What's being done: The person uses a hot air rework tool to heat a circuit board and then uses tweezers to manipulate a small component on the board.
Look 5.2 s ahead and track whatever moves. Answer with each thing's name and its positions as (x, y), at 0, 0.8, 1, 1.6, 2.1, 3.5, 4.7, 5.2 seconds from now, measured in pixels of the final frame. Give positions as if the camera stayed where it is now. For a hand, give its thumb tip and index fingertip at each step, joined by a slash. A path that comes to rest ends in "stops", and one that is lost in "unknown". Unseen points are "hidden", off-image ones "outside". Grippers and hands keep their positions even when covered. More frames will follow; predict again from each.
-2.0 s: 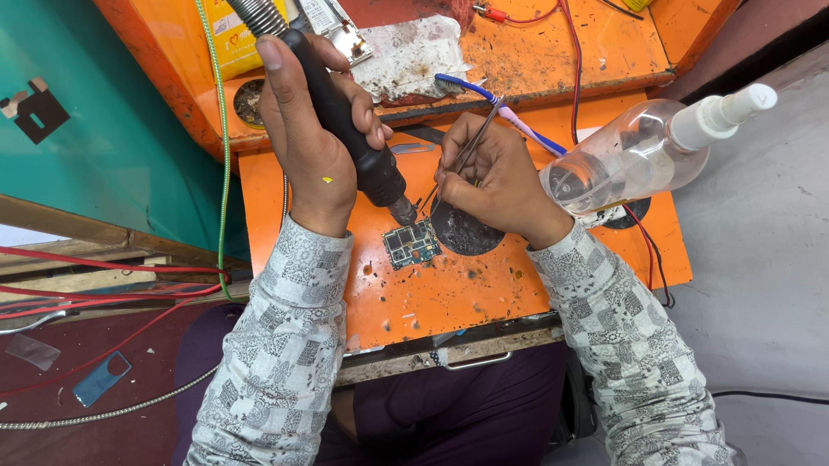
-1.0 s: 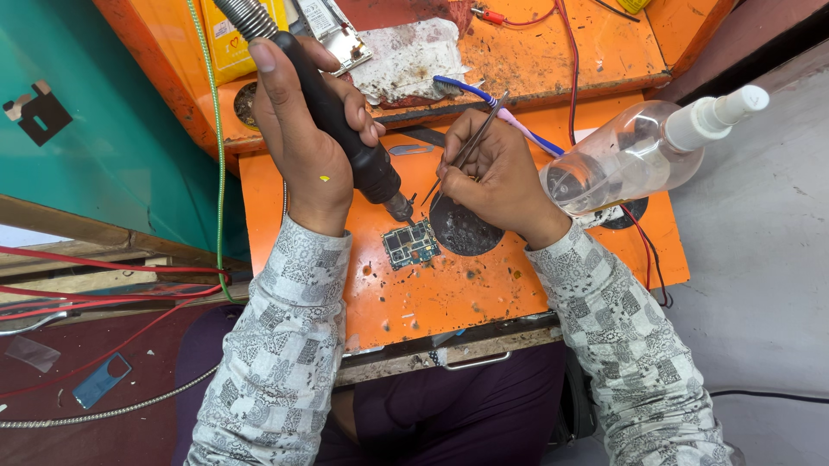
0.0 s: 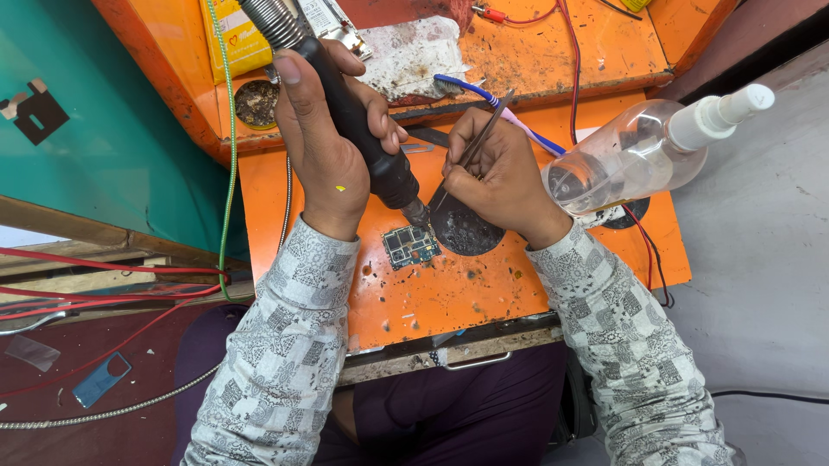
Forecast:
metal tweezers: (469, 155) (466, 160) (466, 160) (462, 159) (454, 171) stops
left hand: (275, 77)/(357, 80) (278, 74)/(359, 81) (275, 79)/(357, 80) (275, 75)/(358, 82) (278, 75)/(359, 82) (280, 75)/(361, 85) (294, 75)/(367, 91) (289, 73)/(364, 89)
right hand: (447, 173)/(457, 158) (448, 178)/(457, 162) (447, 179)/(457, 162) (437, 185)/(444, 172) (437, 194)/(442, 180) (433, 190)/(440, 174) stops

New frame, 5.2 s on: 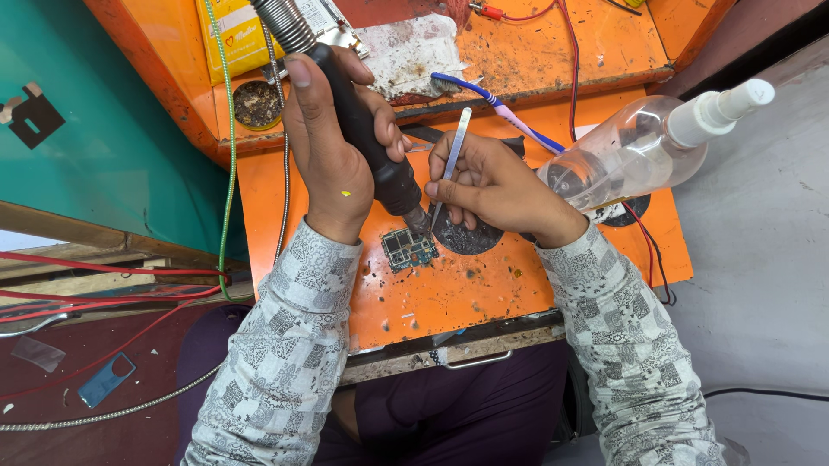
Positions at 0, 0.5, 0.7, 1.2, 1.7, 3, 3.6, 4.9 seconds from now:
black hot air rework gun: (358, 122) (358, 122) (359, 122) (361, 123) (356, 122) (333, 113) (353, 120) (359, 123)
left hand: (285, 73)/(361, 89) (286, 74)/(363, 90) (288, 74)/(363, 90) (291, 75)/(363, 91) (283, 73)/(359, 87) (251, 60)/(341, 82) (282, 70)/(360, 87) (290, 74)/(363, 90)

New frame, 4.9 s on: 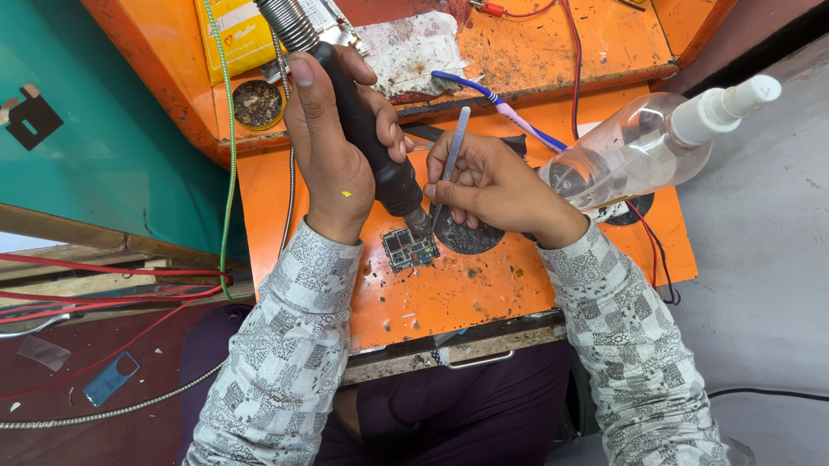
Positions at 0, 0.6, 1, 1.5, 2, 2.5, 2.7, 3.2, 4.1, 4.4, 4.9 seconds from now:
black hot air rework gun: (359, 122) (358, 123) (358, 123) (359, 122) (359, 123) (359, 124) (358, 124) (358, 123) (327, 113) stops
metal tweezers: (448, 168) (448, 169) (449, 168) (449, 168) (449, 169) (449, 168) (448, 169) (448, 169) (455, 164) (451, 181) (447, 191)
left hand: (289, 73)/(362, 89) (284, 76)/(362, 90) (286, 78)/(363, 91) (287, 79)/(363, 90) (286, 78)/(364, 91) (286, 77)/(365, 92) (288, 77)/(362, 92) (288, 79)/(364, 90) (237, 41)/(333, 79) (242, 37)/(332, 74) (249, 37)/(335, 72)
right hand: (429, 193)/(435, 179) (428, 192)/(435, 178) (428, 192)/(435, 178) (428, 194)/(435, 179) (429, 193)/(436, 179) (428, 193)/(435, 178) (427, 194)/(434, 180) (428, 193)/(434, 181) (432, 192)/(439, 176) (435, 216)/(436, 194) (433, 226)/(429, 207)

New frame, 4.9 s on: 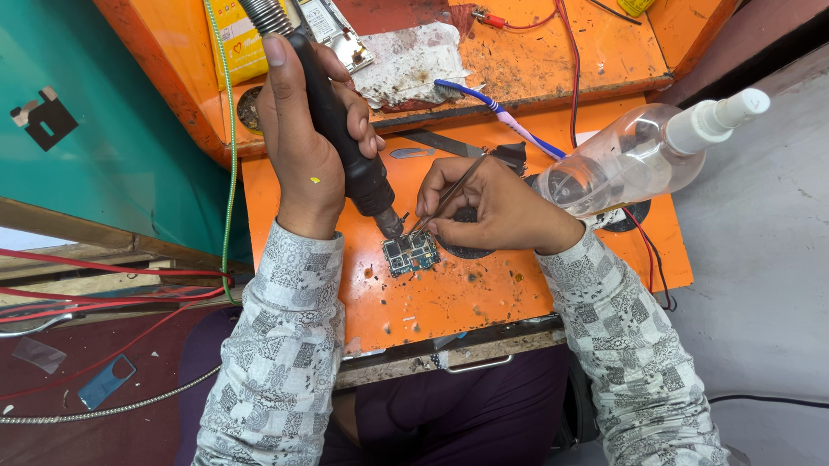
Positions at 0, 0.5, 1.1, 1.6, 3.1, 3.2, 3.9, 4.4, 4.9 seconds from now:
metal tweezers: (448, 197) (449, 198) (449, 200) (449, 200) (449, 200) (449, 201) (450, 199) (464, 180) (464, 181)
left hand: (259, 45)/(340, 79) (260, 46)/(342, 80) (264, 47)/(344, 80) (262, 46)/(341, 82) (275, 64)/(348, 90) (272, 64)/(346, 91) (270, 64)/(346, 90) (264, 51)/(346, 91) (265, 52)/(346, 90)
right hand: (433, 231)/(430, 212) (433, 232)/(433, 218) (432, 231)/(435, 220) (432, 232)/(436, 220) (432, 233)/(435, 220) (432, 232)/(436, 221) (434, 231)/(438, 218) (446, 210)/(452, 194) (445, 211)/(451, 195)

